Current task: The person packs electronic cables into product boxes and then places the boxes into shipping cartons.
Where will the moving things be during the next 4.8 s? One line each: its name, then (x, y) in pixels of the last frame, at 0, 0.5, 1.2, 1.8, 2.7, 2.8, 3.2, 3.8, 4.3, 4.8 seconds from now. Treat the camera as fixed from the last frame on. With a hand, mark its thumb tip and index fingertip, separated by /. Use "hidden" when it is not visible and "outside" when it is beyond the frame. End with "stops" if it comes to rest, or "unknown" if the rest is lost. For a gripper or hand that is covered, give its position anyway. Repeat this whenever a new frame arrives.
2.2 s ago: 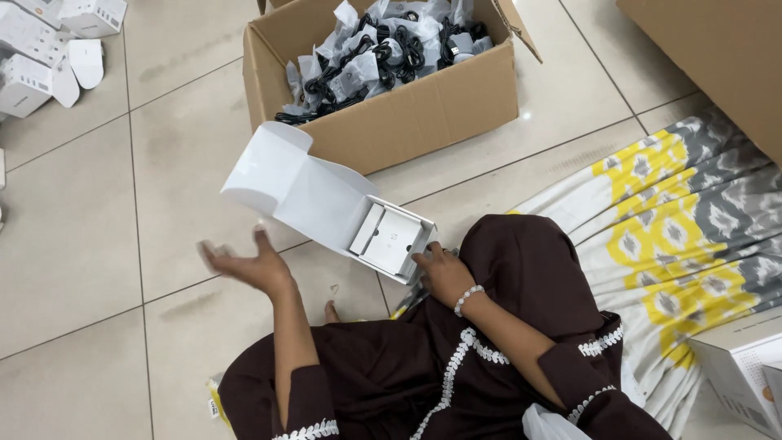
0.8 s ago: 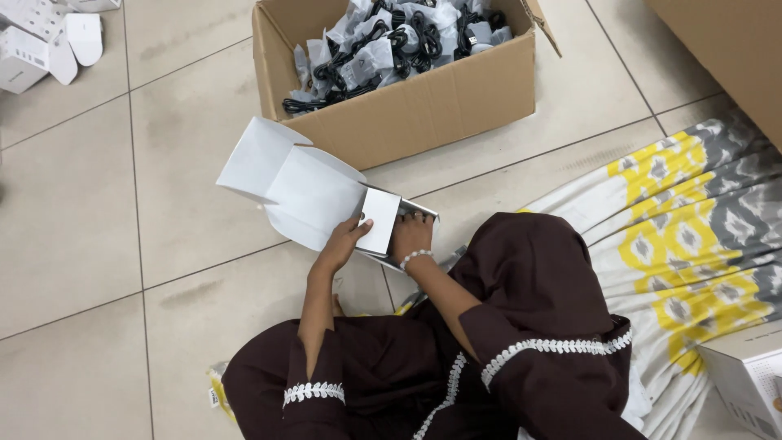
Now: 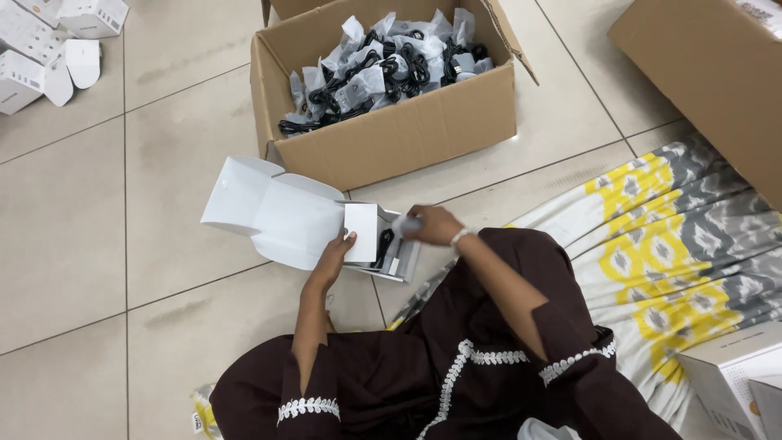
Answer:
white product box with QR picture: (373, 241) (373, 241) (373, 241) (358, 241) (344, 252) (348, 269) (349, 257) (359, 263) (369, 266) (384, 251)
white cardboard insert: (360, 232) (365, 233) (365, 235) (365, 236) (351, 263) (365, 254) stops
coiled black cable: (384, 246) (387, 246) (412, 197) hidden hidden hidden hidden hidden hidden hidden
left hand: (354, 233)/(355, 233) (357, 233)/(358, 236) (359, 235)/(350, 234) (384, 244)/(346, 236) (378, 272)/(343, 245) (336, 240)/(276, 242) (283, 226)/(232, 232) (362, 269)/(353, 261) (361, 275)/(356, 273) (377, 268)/(342, 258)
right hand: (404, 234)/(411, 214) (396, 230)/(395, 228) (417, 210)/(430, 200) (396, 240)/(404, 204) (377, 231)/(407, 185) (351, 225)/(387, 175) (334, 223)/(371, 181) (392, 261)/(402, 226) (398, 247)/(396, 213) (406, 244)/(406, 212)

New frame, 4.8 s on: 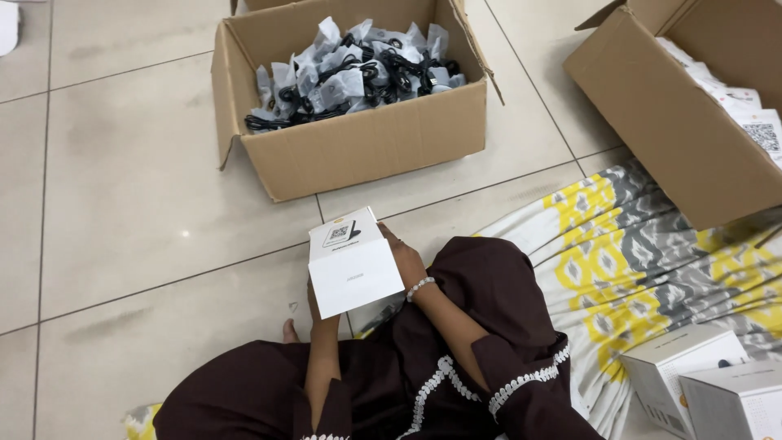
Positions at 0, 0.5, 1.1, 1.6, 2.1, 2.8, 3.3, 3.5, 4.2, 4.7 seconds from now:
white product box with QR picture: (354, 263) (358, 266) (356, 252) (355, 255) (351, 242) (356, 239) (353, 247) (354, 251) (354, 245) (362, 244)
left hand: (345, 280)/(306, 271) (351, 298)/(331, 260) (335, 279)/(319, 250) (335, 280)/(317, 253) (308, 244)/(297, 204) (321, 255)/(308, 214) (326, 252)/(308, 219) (326, 253)/(311, 216) (323, 254)/(311, 210) (335, 264)/(322, 222)
right hand: (378, 255)/(379, 223) (394, 270)/(383, 230) (373, 236)/(376, 210) (373, 238)/(375, 214) (379, 221)/(385, 213) (380, 231)/(387, 231) (384, 249)/(401, 213) (380, 250)/(405, 187) (383, 234)/(390, 188) (399, 236)/(395, 198)

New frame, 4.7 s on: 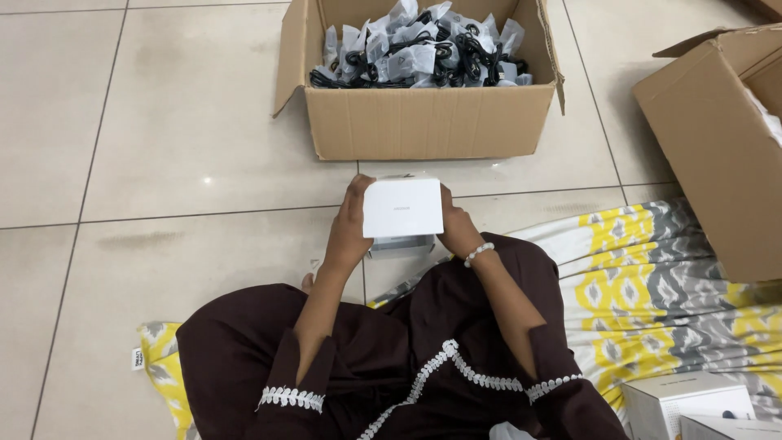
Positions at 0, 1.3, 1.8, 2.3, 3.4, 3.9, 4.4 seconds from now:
white product box with QR picture: (402, 214) (390, 232) (394, 239) (391, 219) hidden hidden hidden
white product box with QR picture: (733, 429) (733, 429) (733, 429) (733, 429) (733, 429) (733, 429) outside
left hand: (372, 226)/(372, 181) (353, 225)/(361, 213) (381, 266)/(363, 216) (411, 274)/(363, 246) (417, 293)/(419, 282) (605, 297)/(601, 271) (667, 348)/(645, 296)
right hand: (435, 219)/(441, 181) (428, 224)/(415, 200) (425, 247)/(423, 205) (430, 218)/(435, 197) (389, 283)/(381, 262) (735, 390)/(744, 381) (777, 347)/(775, 339)

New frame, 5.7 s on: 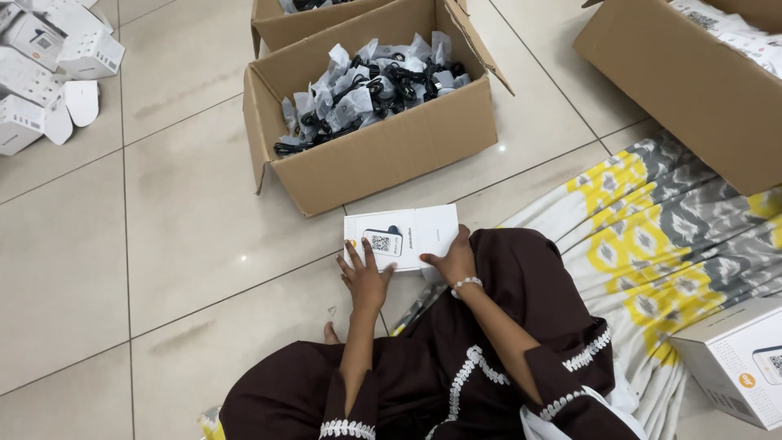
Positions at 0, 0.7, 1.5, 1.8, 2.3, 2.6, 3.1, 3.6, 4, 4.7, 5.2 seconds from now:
white product box with QR picture: (398, 241) (384, 253) (386, 257) (378, 257) (382, 253) (379, 253) (382, 257) (383, 256) (383, 256) (383, 256) (374, 288)
white cardboard insert: hidden (381, 253) (381, 252) (350, 247) (340, 241) (361, 247) (368, 252) (344, 259) (342, 260) (350, 255) (363, 277)
plastic-wrapped adapter: hidden hidden (410, 256) (378, 249) (380, 250) hidden hidden hidden hidden hidden hidden
coiled black cable: hidden hidden hidden hidden (383, 267) (383, 267) (383, 267) (383, 267) (378, 272) (346, 130) hidden
left hand: (400, 268)/(364, 238) (288, 245)/(250, 246) (386, 270)/(353, 232) (359, 260)/(335, 233) (349, 253)/(333, 232) (366, 255)/(350, 243) (373, 259)/(357, 243) (349, 264)/(342, 256) (345, 267)/(336, 262) (354, 262)/(338, 257) (364, 292)/(344, 249)
right hand: (418, 257)/(457, 229) (416, 281)/(408, 275) (409, 285)/(406, 280) (387, 258)/(379, 250) (379, 263)/(383, 239) (380, 261)/(380, 244) (387, 273)/(391, 259) (357, 165)/(364, 127) (382, 263)/(381, 265) (346, 149)/(358, 95) (405, 289)/(394, 250)

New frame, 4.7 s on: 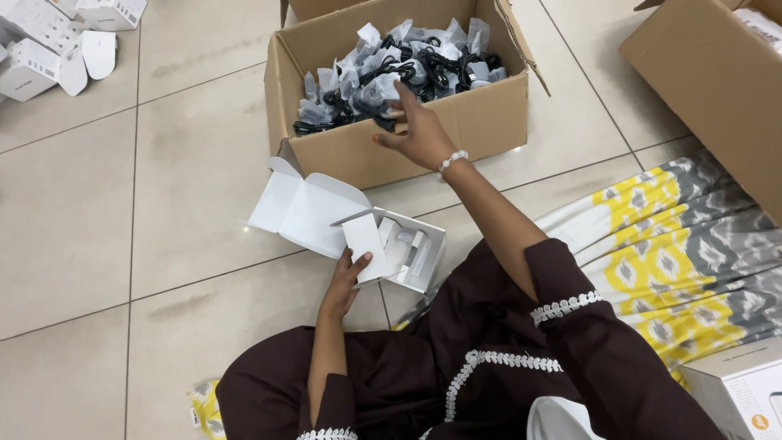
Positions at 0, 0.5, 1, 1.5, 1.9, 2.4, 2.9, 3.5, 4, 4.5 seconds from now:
white product box with QR picture: (401, 249) (386, 284) (376, 280) (382, 275) (390, 271) (392, 267) (394, 262) (398, 258) (384, 268) (377, 267)
white cardboard insert: (365, 247) (376, 270) (368, 266) (376, 266) (384, 262) (390, 259) (392, 255) (394, 247) (377, 259) (369, 262)
left hand: (369, 254)/(351, 246) (376, 286)/(359, 240) (356, 306)/(317, 250) (370, 306)/(336, 263) (384, 300)/(346, 261) (395, 299)/(355, 265) (399, 293)/(356, 259) (401, 286)/(359, 257) (376, 297)/(343, 254) (385, 299)/(342, 277)
right hand: (376, 139)/(395, 84) (416, 287)/(409, 246) (414, 271)/(382, 220) (425, 266)/(381, 225) (429, 262)/(388, 219) (434, 258)/(387, 224) (438, 251)/(391, 219) (440, 244)/(395, 197) (422, 269)/(388, 220) (409, 247)/(365, 222)

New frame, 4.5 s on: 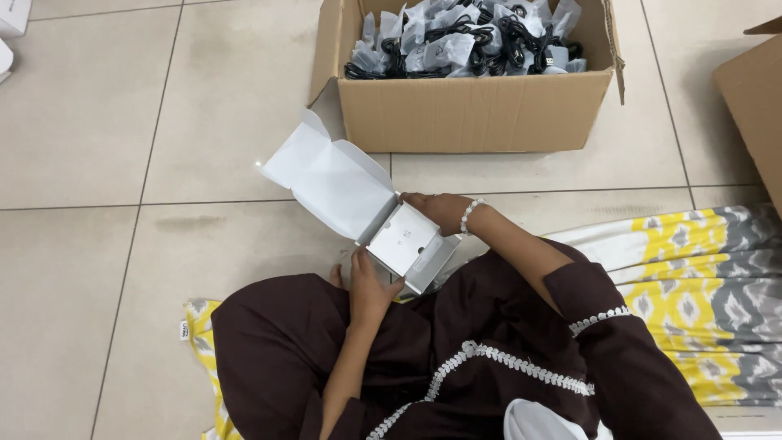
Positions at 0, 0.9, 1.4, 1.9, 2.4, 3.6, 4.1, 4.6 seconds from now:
white product box with QR picture: (406, 244) (403, 242) (391, 243) (379, 249) (376, 239) (396, 247) (394, 224) (414, 262)
white cardboard insert: (402, 238) (396, 238) (381, 236) (371, 245) (371, 245) hidden hidden hidden
left hand: (403, 277)/(365, 244) (394, 254)/(369, 245) (378, 257)/(343, 246) (314, 223)/(299, 239) (366, 245)/(331, 237) (392, 278)/(370, 246) (396, 277)/(378, 243) (382, 255)/(381, 236)
right hand: (440, 231)/(403, 193) (436, 225)/(399, 198) (419, 240)/(392, 190) (405, 237)/(390, 209) (392, 210)/(388, 199) (452, 254)/(431, 212) (431, 252)/(426, 229) (442, 227)/(428, 218)

